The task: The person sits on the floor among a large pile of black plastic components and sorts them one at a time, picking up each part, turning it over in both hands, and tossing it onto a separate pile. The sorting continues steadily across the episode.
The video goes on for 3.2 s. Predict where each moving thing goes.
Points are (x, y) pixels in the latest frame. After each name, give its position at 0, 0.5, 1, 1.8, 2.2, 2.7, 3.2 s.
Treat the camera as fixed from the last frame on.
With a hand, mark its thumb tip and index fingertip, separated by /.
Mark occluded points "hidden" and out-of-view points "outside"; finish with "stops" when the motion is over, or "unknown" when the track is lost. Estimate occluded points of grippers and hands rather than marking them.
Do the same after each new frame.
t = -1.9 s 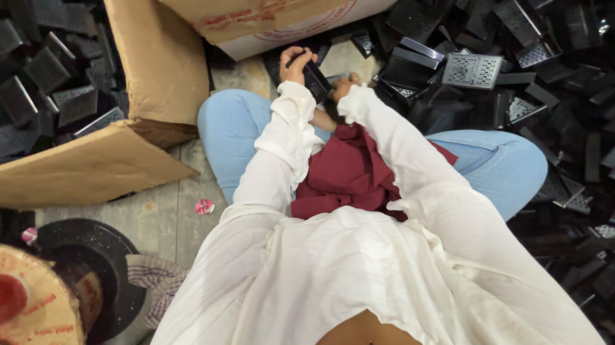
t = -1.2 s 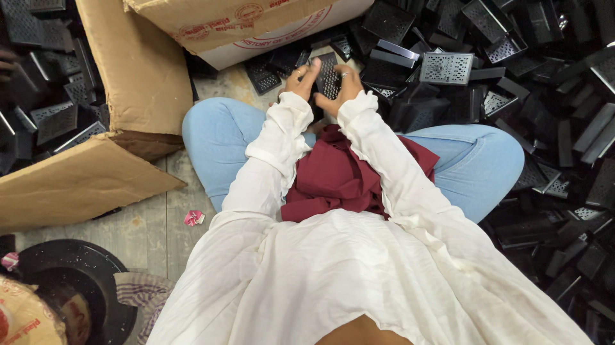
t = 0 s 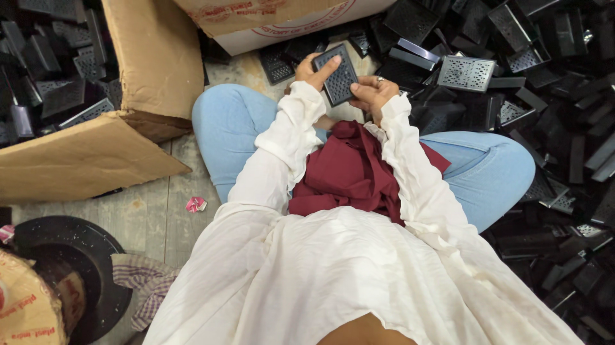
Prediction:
black plastic case half: hidden hidden (362, 81) (316, 84) (325, 95) (324, 97) (317, 86)
black perforated plastic case half: hidden hidden hidden hidden (358, 76) (333, 67) (330, 79)
left hand: (338, 55)/(336, 49) (286, 32)/(297, 41) (337, 68)/(336, 71) (318, 43)/(310, 40) (333, 52)/(332, 61) (335, 57)/(331, 64) (286, 40)/(328, 43)
right hand: (354, 89)/(352, 84) (369, 24)/outside (368, 84)/(375, 71) (374, 82)/(376, 80) (379, 74)/(382, 67) (323, 90)/(345, 64) (328, 103)/(337, 81)

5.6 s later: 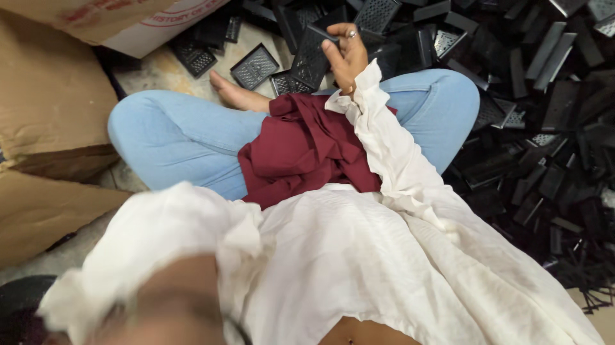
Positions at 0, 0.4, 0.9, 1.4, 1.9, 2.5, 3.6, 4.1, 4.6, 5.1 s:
black plastic case half: (254, 67) (257, 66) (261, 65) (264, 63) (250, 56) (267, 65) hidden hidden hidden hidden
black perforated plastic case half: (312, 58) (298, 62) (277, 58) (294, 34) (279, 64) (272, 61) hidden hidden hidden hidden
black plastic case half: hidden hidden hidden hidden hidden hidden hidden (279, 40) (244, 65) (250, 69)
black perforated plastic case half: (377, 13) (377, 13) (377, 13) (377, 13) (377, 13) (377, 13) (377, 13) (377, 13) (377, 13) (366, 6)
left hand: outside (281, 57)/(278, 56) (271, 53)/(270, 64) (275, 83)/(240, 48) (258, 67)/(243, 29) (226, 39)/(261, 27) (196, 25)/(225, 26) (253, 33)/(266, 35) (230, 33)/(226, 28) (228, 33)/(235, 35)
right hand: (323, 42)/(328, 28) (292, 42)/(301, 28) (276, 77)/(291, 45) (301, 59)/(311, 41) (275, 84)/(281, 59) (268, 83)/(271, 56) outside (286, 43)/(292, 25) (288, 80)/(284, 59) (348, 21)/outside

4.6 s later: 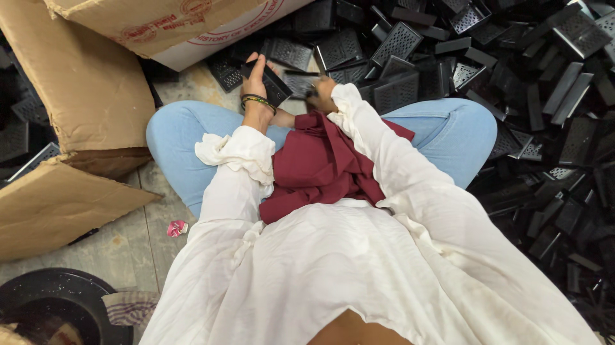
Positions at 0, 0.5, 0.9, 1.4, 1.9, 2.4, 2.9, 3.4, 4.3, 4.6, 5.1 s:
black plastic case half: (269, 83) (275, 87) (277, 80) (284, 85) (277, 74) (278, 75) hidden hidden hidden hidden hidden
black perforated plastic case half: (396, 45) (391, 38) (308, 55) (290, 79) (277, 74) (277, 75) hidden hidden hidden hidden hidden
black plastic case half: hidden hidden hidden hidden hidden hidden hidden (366, 41) (271, 81) (269, 83) (264, 81)
black perforated plastic case half: hidden hidden hidden hidden hidden hidden hidden hidden hidden (348, 72) (356, 62)
left hand: (260, 54)/(256, 48) (258, 53)/(264, 56) (237, 51)/(270, 43) (254, 56)/(283, 48) (270, 54)/(271, 37) (274, 67)/(277, 33) (227, 47)/(255, 45) (262, 50)/(267, 53) (250, 53)/(246, 49) (248, 52)/(247, 50) (244, 52)/(243, 50)
right hand: (309, 99)/(307, 79) (370, 49)/(414, 24) (310, 75)/(323, 51) (285, 94)/(291, 70) (301, 84)/(297, 74) (305, 89)/(298, 86) (313, 6)/(310, 1) (361, 65)/(371, 61) (334, 47)/(336, 29) (333, 93)/(330, 83) (332, 92)/(338, 79)

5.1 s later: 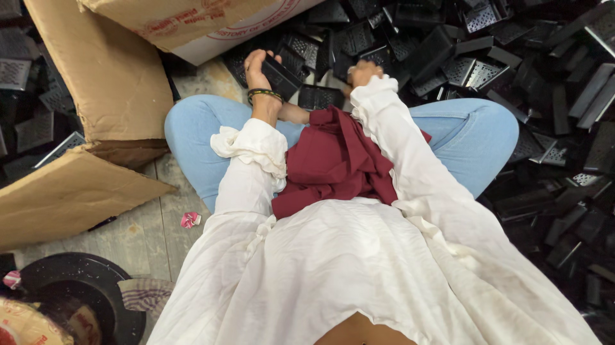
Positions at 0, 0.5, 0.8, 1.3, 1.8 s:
black plastic case half: (280, 78) (279, 71) (279, 70) (295, 81) (293, 72)
black perforated plastic case half: (373, 59) (312, 62) (310, 60) (301, 76) (295, 70)
left hand: (261, 48)/(260, 46) (302, 59)/(308, 59) (289, 50)/(300, 48) (258, 47)/(295, 42) (293, 56)/(292, 33)
right hand: (347, 90)/(354, 76) (329, 62)/(325, 49) (306, 83)/(320, 52) (300, 97)/(306, 75) (316, 81)/(313, 73)

